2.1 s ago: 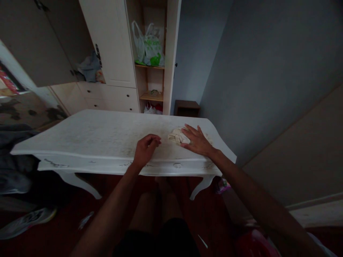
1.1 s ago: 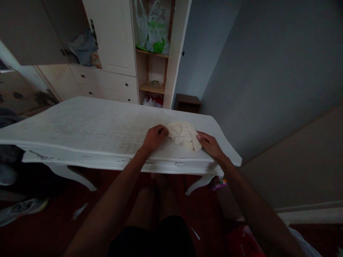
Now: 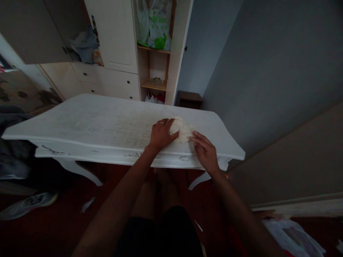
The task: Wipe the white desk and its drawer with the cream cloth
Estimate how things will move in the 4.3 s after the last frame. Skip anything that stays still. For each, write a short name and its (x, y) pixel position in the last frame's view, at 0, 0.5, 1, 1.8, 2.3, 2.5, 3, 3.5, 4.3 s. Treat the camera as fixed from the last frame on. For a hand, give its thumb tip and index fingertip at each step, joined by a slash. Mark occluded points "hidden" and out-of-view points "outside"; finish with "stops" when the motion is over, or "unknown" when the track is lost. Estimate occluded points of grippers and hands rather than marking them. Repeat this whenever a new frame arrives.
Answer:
cream cloth: (182, 130) (181, 130) (181, 132) (183, 133) (183, 131) (183, 131) (182, 131) (181, 132) (173, 173)
white desk drawer: (183, 158) (183, 158) (184, 160) (185, 166) (190, 184) (189, 193) (190, 206) (190, 209) (194, 213)
left hand: (177, 132)/(173, 119) (177, 133)/(174, 120) (177, 133)/(173, 120) (178, 135)/(175, 121) (178, 134)/(174, 121) (177, 134)/(173, 121) (177, 134)/(172, 121) (176, 135)/(172, 121) (167, 178)/(163, 172)
right hand: (195, 143)/(188, 138) (210, 172)/(210, 185) (187, 156)/(178, 161) (186, 168)/(182, 173) (191, 201)/(184, 208) (190, 215)/(182, 224) (191, 241)/(181, 249) (187, 241)/(179, 247) (188, 242)/(180, 246)

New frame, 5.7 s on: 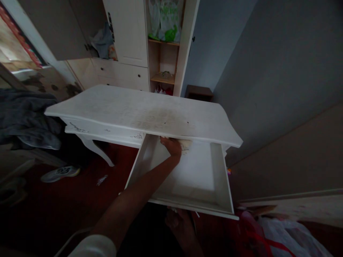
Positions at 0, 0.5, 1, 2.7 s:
cream cloth: (182, 144) (203, 148) (211, 152) hidden
left hand: (170, 139)/(161, 132) (189, 141)/(179, 138) (204, 145)/(198, 139) unknown

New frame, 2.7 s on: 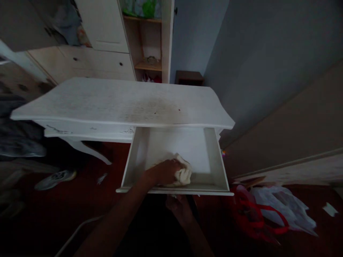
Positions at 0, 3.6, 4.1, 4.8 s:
cream cloth: hidden (165, 159) (167, 160) (168, 133)
right hand: (177, 194)/(172, 193) (177, 194)/(174, 201) (179, 195)/(175, 200) (177, 188)/(173, 190)

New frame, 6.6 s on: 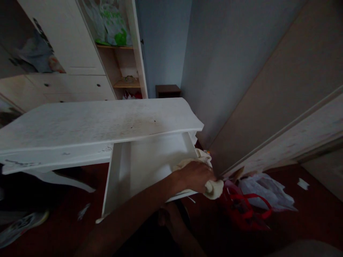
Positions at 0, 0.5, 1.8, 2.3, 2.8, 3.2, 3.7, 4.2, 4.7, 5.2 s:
cream cloth: (206, 178) (163, 193) (118, 128) (139, 119) (134, 120) stops
white desk drawer: (154, 170) (154, 170) (154, 170) (154, 170) (150, 175) (148, 178) (141, 175) (140, 157) (142, 148) (143, 145)
left hand: (207, 187)/(212, 186) (158, 206)/(172, 197) (107, 127)/(105, 112) (135, 118)/(123, 105) (100, 129)/(99, 128) stops
right hand: (163, 200)/(158, 212) (164, 199)/(161, 209) (164, 203)/(163, 208) (164, 202)/(160, 210) (164, 201)/(160, 210) (166, 203)/(160, 210) (161, 189)/(155, 195) (156, 159)/(153, 167) (154, 142)/(153, 150) (154, 138)/(153, 147)

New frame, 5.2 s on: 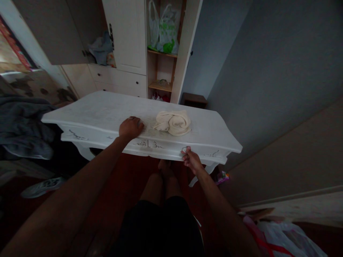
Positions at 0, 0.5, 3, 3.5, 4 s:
cream cloth: (173, 123) (173, 123) (185, 162) (207, 165) (225, 165)
left hand: (141, 123)/(140, 122) (141, 123)/(140, 122) (183, 152)/(180, 151) (206, 155)/(207, 156) (227, 162)/(224, 155)
right hand: (187, 145)/(182, 153) (214, 130)/(214, 137) (224, 128)/(224, 133) stops

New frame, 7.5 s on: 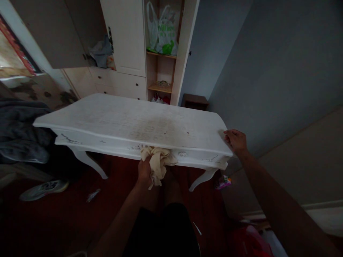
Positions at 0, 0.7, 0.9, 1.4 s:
cream cloth: (157, 161) (121, 143) (127, 120) (181, 102)
left hand: (153, 154)/(151, 153) (122, 142)/(115, 138) (126, 120)/(119, 117) (180, 100)/(175, 97)

